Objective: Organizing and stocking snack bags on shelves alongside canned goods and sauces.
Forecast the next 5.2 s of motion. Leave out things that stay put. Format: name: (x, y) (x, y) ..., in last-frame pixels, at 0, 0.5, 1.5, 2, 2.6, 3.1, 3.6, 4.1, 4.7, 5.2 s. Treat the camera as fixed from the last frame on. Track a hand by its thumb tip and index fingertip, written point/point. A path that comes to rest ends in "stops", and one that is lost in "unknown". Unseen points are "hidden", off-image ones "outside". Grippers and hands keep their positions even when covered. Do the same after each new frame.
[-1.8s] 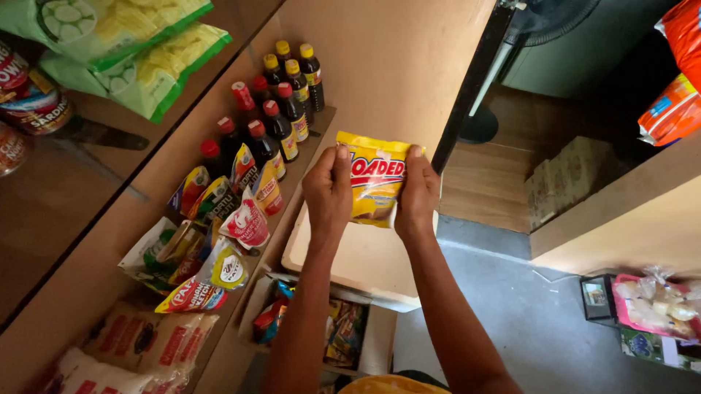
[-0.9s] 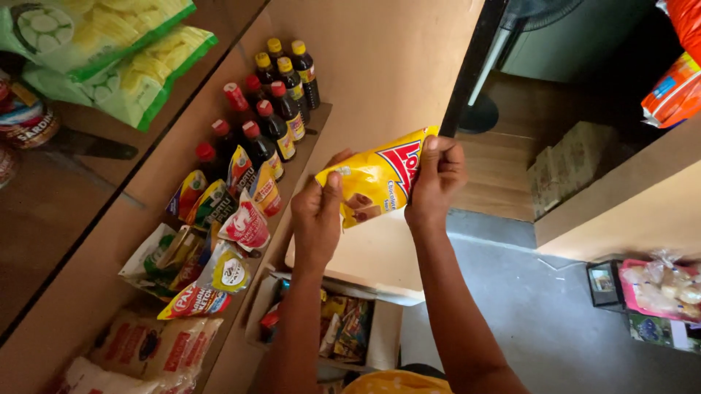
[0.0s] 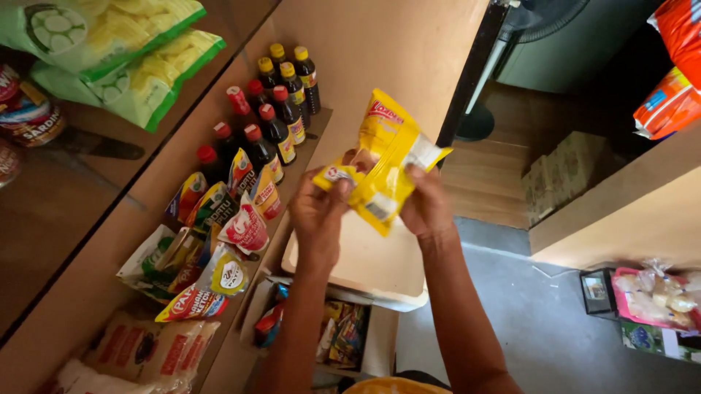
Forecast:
yellow Loaded chocolate snack bag: (383, 162) (365, 171) (356, 189) (338, 180) (387, 155) (360, 166) (367, 175) (365, 195) (356, 187) (357, 192)
left hand: (344, 184)/(336, 169) (318, 184)/(317, 189) (297, 177)/(299, 183) (268, 162)/(277, 172) (422, 253)/(404, 214) (359, 183)/(322, 143) (347, 175)/(351, 161) (332, 152)/(337, 172) (321, 140)/(290, 115) (324, 151)/(326, 168)
right hand: (413, 167)/(400, 135) (419, 147)/(409, 139) (413, 147)/(405, 166) (396, 165)/(390, 179) (402, 167)/(384, 143) (375, 175)/(390, 126) (393, 159)/(390, 128) (397, 144)/(388, 168) (366, 195)/(366, 168) (389, 176)/(389, 179)

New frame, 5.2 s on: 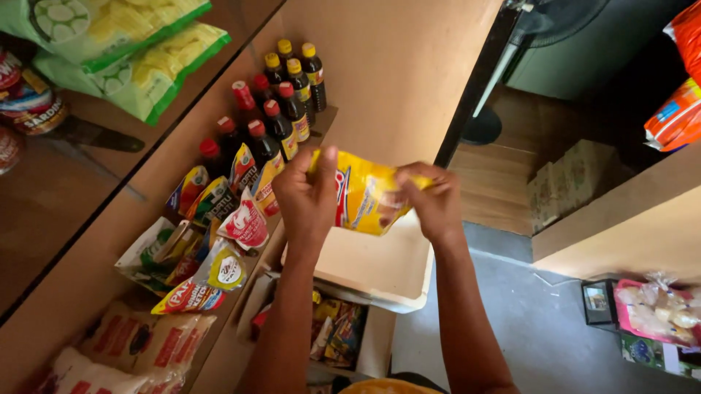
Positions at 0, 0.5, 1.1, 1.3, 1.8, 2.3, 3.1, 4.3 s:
yellow Loaded chocolate snack bag: (365, 193) (352, 185) (382, 165) (374, 182) (367, 198) (363, 205) (360, 188) (338, 76)
left hand: (333, 150)/(334, 167) (297, 150)/(310, 162) (374, 244)/(342, 153) (358, 212)/(364, 184) (326, 184)/(318, 178) (306, 177)/(306, 187) (351, 208)/(333, 162) (321, 129)/(297, 66)
right hand: (397, 177)/(397, 180) (402, 172)/(394, 183) (418, 145)/(417, 130) (401, 159)/(394, 153) (421, 169)/(423, 169) (421, 168)/(421, 176) (398, 195)/(406, 170) (359, 111)/(380, 67)

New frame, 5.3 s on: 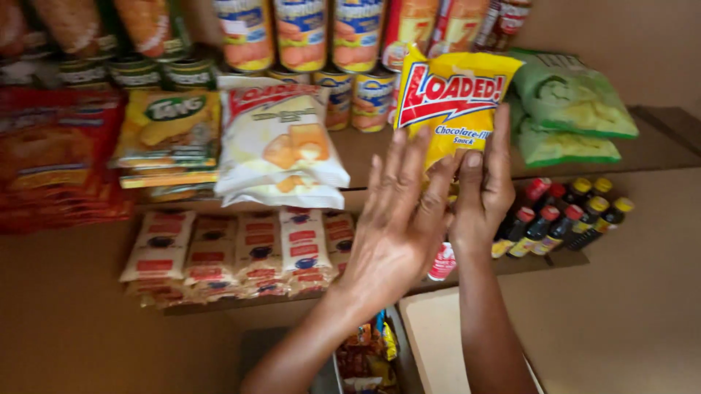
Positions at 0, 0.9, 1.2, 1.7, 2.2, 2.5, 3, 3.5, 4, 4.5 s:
yellow Loaded chocolate snack bag: (451, 112) (379, 129) (371, 138) (367, 136) (364, 147) (364, 144) (370, 149) (355, 175) stops
left hand: (447, 214)/(447, 155) (398, 220)/(396, 167) (399, 225)/(394, 170) (402, 222)/(400, 182) (317, 186)/(316, 111) (317, 176)/(315, 103) (322, 196)/(317, 100) (304, 173)/(297, 106) (302, 180)/(289, 106) (314, 187)/(303, 111)
right hand: (475, 151)/(510, 115) (416, 145)/(424, 111) (410, 147)/(412, 118) (403, 203)/(398, 145) (390, 195)/(386, 139) (389, 186)/(370, 141) (394, 195)/(378, 147) (335, 179)/(323, 116) (333, 202)/(314, 128) (334, 183)/(321, 116)

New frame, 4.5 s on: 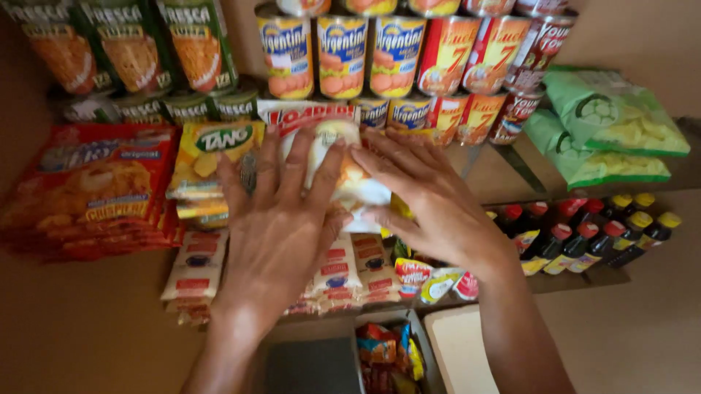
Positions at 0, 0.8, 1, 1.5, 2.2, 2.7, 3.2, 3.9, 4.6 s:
left hand: (345, 217)/(335, 143) (352, 232)/(346, 144) (336, 207)/(333, 134) (342, 197)/(325, 117) (345, 245)/(335, 123) (348, 247)/(369, 145) (549, 268)/(586, 222) (539, 382)/(579, 351) (507, 354)/(531, 317)
right hand: (365, 212)/(353, 146) (362, 194)/(353, 154) (369, 208)/(359, 150) (366, 190)/(346, 158) (387, 225)/(386, 155) (419, 224)/(412, 175) (555, 273)/(571, 229) (550, 388)/(574, 358) (514, 358)/(525, 325)

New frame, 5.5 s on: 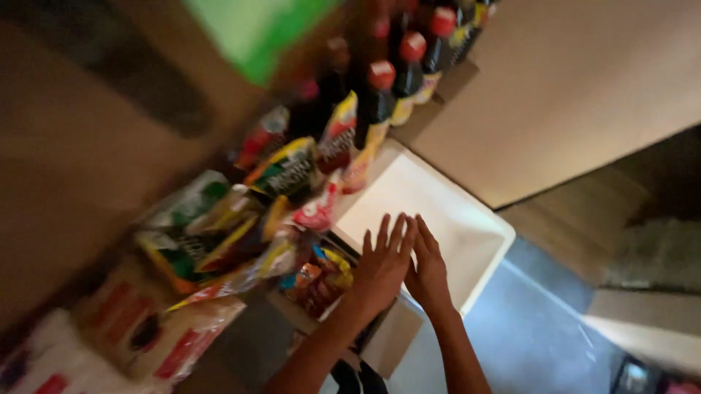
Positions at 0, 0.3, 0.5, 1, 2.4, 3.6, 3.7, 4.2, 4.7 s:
white Loaded white-choco snack bag: hidden hidden hidden hidden (380, 297) (489, 317) (505, 322) outside outside
left hand: (399, 259)/(411, 220) (404, 272)/(417, 234) (413, 290)/(424, 249) (424, 290)/(432, 251) (380, 322)/(380, 303) (484, 294)/(478, 281) (497, 299)/(491, 287) (572, 380)/(560, 364) (525, 366)/(530, 372)
right hand: (405, 256)/(410, 223) (415, 266)/(417, 232) (420, 281)/(423, 248) (428, 279)/(430, 250) (393, 323)/(394, 299) (512, 292)/(507, 278) (527, 291)/(520, 281) (583, 364)/(581, 348) (645, 354)/(608, 364)

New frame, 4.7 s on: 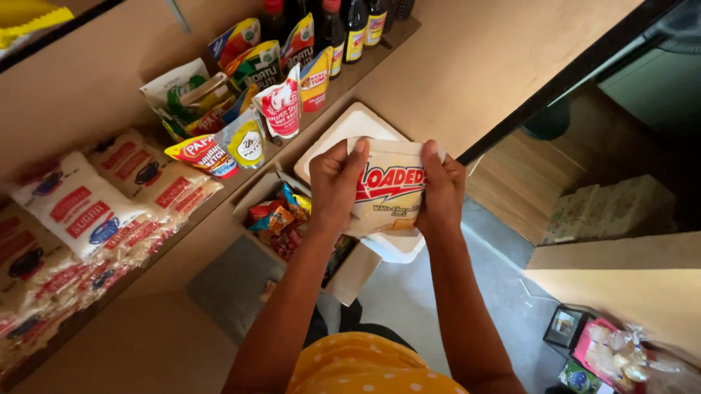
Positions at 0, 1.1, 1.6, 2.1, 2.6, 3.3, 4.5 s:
white Loaded white-choco snack bag: (389, 188) (356, 186) (358, 194) (356, 197) (347, 202) (360, 188) (328, 177)
left hand: (364, 144)/(372, 156) (339, 157)/(342, 159) (345, 165)/(349, 162) (333, 163)/(343, 164) (330, 169)/(326, 145) (327, 155)/(323, 172) (289, 152)/(297, 166)
right hand: (433, 143)/(418, 155) (397, 153)/(389, 149) (370, 167)/(378, 154) (393, 151)/(376, 151) (369, 202)/(365, 178) (411, 152)/(401, 163) (365, 187)/(397, 134)

